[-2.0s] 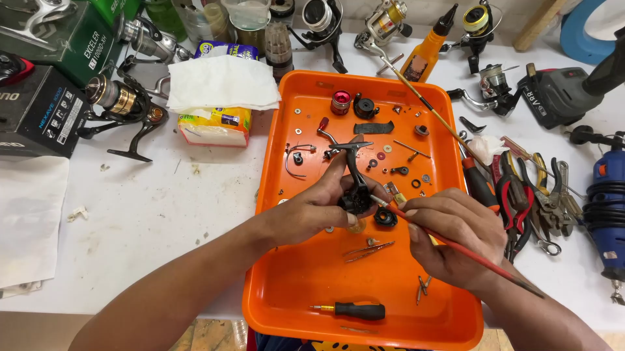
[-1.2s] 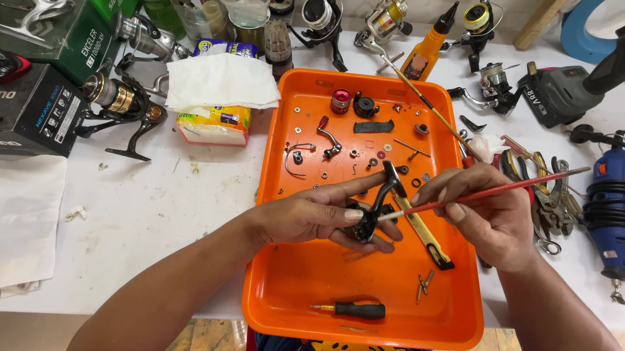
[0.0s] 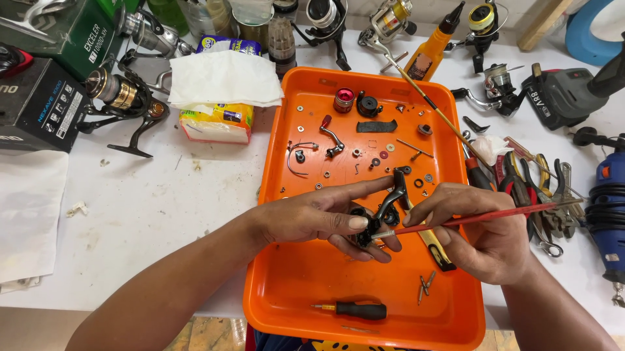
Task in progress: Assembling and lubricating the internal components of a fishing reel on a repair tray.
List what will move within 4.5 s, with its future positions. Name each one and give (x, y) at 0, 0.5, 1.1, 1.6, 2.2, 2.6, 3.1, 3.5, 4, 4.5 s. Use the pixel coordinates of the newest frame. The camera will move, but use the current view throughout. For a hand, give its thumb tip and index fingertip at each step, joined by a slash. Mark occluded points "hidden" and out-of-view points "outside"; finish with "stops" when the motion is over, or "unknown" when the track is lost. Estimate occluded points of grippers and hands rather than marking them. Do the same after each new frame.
black fishing reel body: (376, 216) (377, 217) (377, 216) (378, 211) (377, 205) (375, 202) stops
red-handled paintbrush: (476, 218) (473, 219) (489, 220) (483, 238) (490, 237) (503, 233) (504, 232) (483, 272) (485, 250) (482, 215)
left hand: (363, 223)/(396, 180) (362, 229)/(397, 180) (361, 230)/(397, 179) (360, 229)/(398, 182) (364, 230)/(398, 173) (359, 218)/(392, 163) stops
right hand: (437, 228)/(429, 224) (434, 225)/(429, 217) (444, 224)/(439, 216) (431, 233)/(433, 228) (436, 230)/(440, 225) (458, 223)/(463, 217) (458, 221)/(461, 215) (428, 252)/(430, 239) (436, 239)/(441, 230) (433, 216)/(440, 210)

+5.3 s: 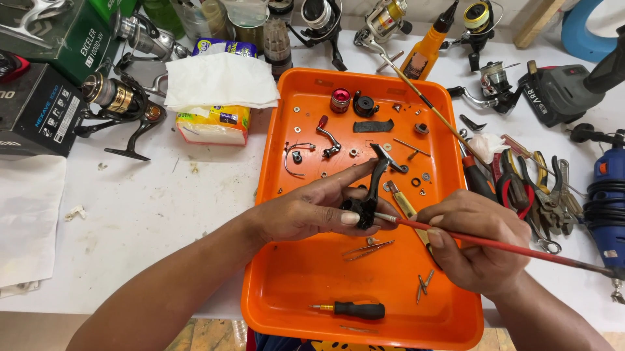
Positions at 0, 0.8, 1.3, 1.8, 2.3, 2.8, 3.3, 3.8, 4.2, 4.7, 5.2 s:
red-handled paintbrush: (492, 244) (485, 265) (456, 267) (464, 215) (485, 203) (496, 221) (489, 253) (489, 265) (500, 254) (500, 251) (516, 236)
left hand: (354, 217)/(384, 162) (355, 223)/(396, 180) (361, 237)/(398, 186) (360, 238)/(397, 185) (357, 234)/(395, 178) (355, 217)/(382, 161) (352, 212)/(380, 161) (350, 210)/(384, 162) (349, 217)/(384, 163) (348, 219)/(384, 164) (354, 221)/(390, 166)
right hand: (434, 227)/(442, 224) (426, 248)/(430, 235) (406, 248)/(412, 238) (423, 220)/(424, 217) (446, 211)/(442, 207) (448, 219)/(442, 212) (438, 241)/(436, 239) (444, 248)/(432, 250) (451, 243)/(445, 239) (443, 237)/(438, 235) (481, 227)/(477, 214)

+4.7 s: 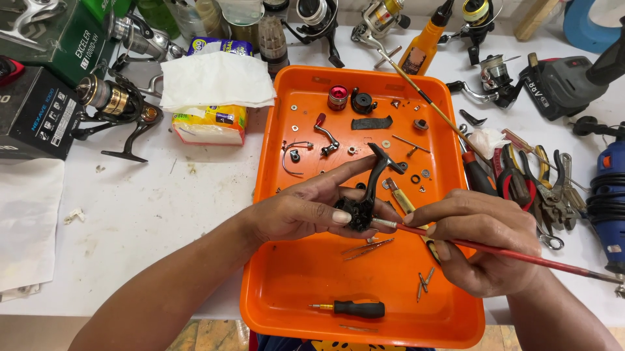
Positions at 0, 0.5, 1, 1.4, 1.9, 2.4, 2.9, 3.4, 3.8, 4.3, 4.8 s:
black fishing reel body: (366, 199) (365, 197) (351, 174) (339, 163) (322, 152) (323, 154) (327, 155) (326, 155) (314, 152) (313, 153) (283, 129)
red-handled paintbrush: (496, 251) (511, 234) (452, 157) (498, 117) (467, 96) (448, 86) (443, 84) (440, 96) stops
left hand: (344, 218)/(381, 161) (349, 221)/(386, 164) (336, 199)/(369, 144) (335, 180)/(355, 132) (320, 161)/(337, 119) (325, 165)/(340, 123) (326, 166)/(342, 125) (326, 160)/(344, 128) (303, 130)/(334, 129) (310, 136)/(330, 134) (264, 104)/(295, 107)
right hand: (439, 236)/(434, 234) (478, 225)/(474, 212) (476, 177)/(439, 146) (490, 140)/(468, 128) (470, 109)/(477, 99) (457, 94)/(456, 84) (449, 86)/(448, 79) (441, 94)/(443, 82) (415, 120)/(431, 126) (383, 216)/(386, 209) (390, 196)/(386, 184)

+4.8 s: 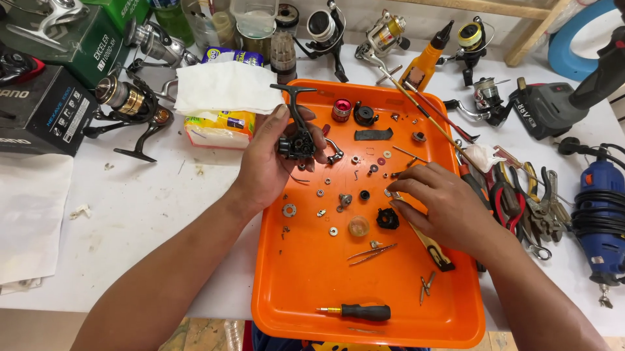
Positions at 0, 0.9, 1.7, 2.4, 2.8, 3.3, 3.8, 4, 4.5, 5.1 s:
black fishing reel body: (298, 134) (310, 148) (313, 161) (311, 162) (311, 162) (317, 163) (327, 173) stops
metal tweezers: (372, 253) (372, 253) (372, 253) (342, 225) (342, 225) (367, 196) (352, 187) (350, 186) stops
small round silver gear: (333, 231) (333, 231) (333, 231) (333, 231) (331, 232) (356, 196) (337, 186) stops
left hand: (283, 109)/(310, 114) (306, 124)/(329, 135) (326, 139)/(332, 150) (325, 138)/(335, 146) (323, 134)/(336, 147) (312, 125)/(342, 140) (324, 134)/(354, 150) (324, 137)/(355, 153) stops
right hand: (393, 201)/(389, 190) (400, 188)/(408, 190) (371, 263)/(374, 252) (348, 227)/(351, 221) (345, 227)/(344, 219) (364, 201)/(364, 194) (361, 188)/(358, 183) (356, 188)/(353, 183) stops

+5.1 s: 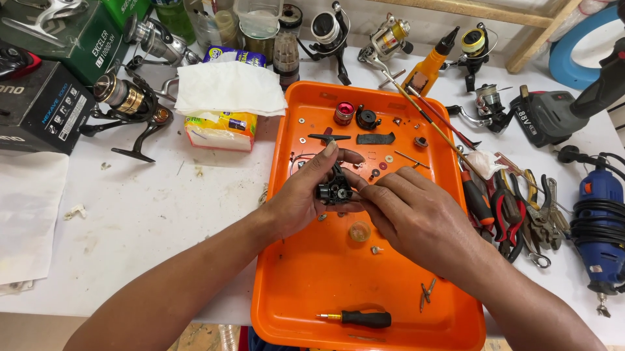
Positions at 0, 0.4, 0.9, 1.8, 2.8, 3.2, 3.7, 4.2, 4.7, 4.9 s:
black fishing reel body: (335, 180) (336, 181) (328, 178) (356, 240) (375, 188) (375, 185) (375, 184) (373, 181) (348, 139) (345, 138)
metal tweezers: (355, 197) (356, 196) (363, 262) (366, 267) stops
small round silver gear: (341, 194) (342, 195) (334, 193) (350, 249) (360, 195) (359, 191) (357, 188) (356, 188) (335, 154) (332, 154)
left hand: (331, 144)/(361, 158) (334, 147)/(362, 160) (328, 141)/(342, 168) (383, 223)/(387, 236) (320, 134)/(324, 170) (358, 169)/(381, 174) (359, 174)/(378, 172) (358, 169)/(380, 170) (326, 138)/(344, 126) (326, 138)/(342, 126)
right hand: (361, 196)/(361, 193) (363, 197)/(363, 193) (371, 268)/(367, 256) (390, 214)/(383, 202) (430, 177)/(420, 173) (425, 176)/(416, 170) (422, 176)/(416, 168) (427, 172)/(413, 167) (389, 196)/(389, 189) (368, 209)/(371, 200)

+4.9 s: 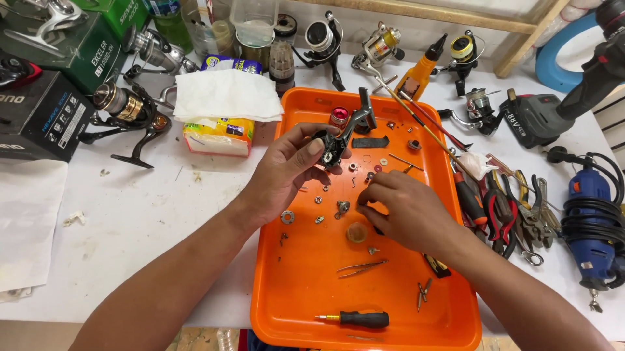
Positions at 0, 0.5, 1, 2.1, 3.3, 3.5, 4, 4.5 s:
black fishing reel body: (339, 141) (336, 141) (333, 145) (334, 153) (341, 158) stops
metal tweezers: (362, 267) (362, 267) (349, 274) (365, 206) (356, 210) (356, 209) (355, 208) (351, 207)
small round silver gear: (327, 157) hidden hidden (327, 169) (337, 172) stops
left hand: (320, 142)/(336, 129) (328, 157)/(335, 120) (324, 159)/(336, 128) (307, 154)/(342, 136) (319, 164)/(348, 138) stops
right hand: (363, 210)/(365, 202) (366, 233)/(368, 224) (358, 274)/(365, 266) (370, 213)/(367, 203) (368, 213)/(365, 209) (367, 212)/(364, 208) (366, 212)/(363, 206) (366, 208)/(359, 205)

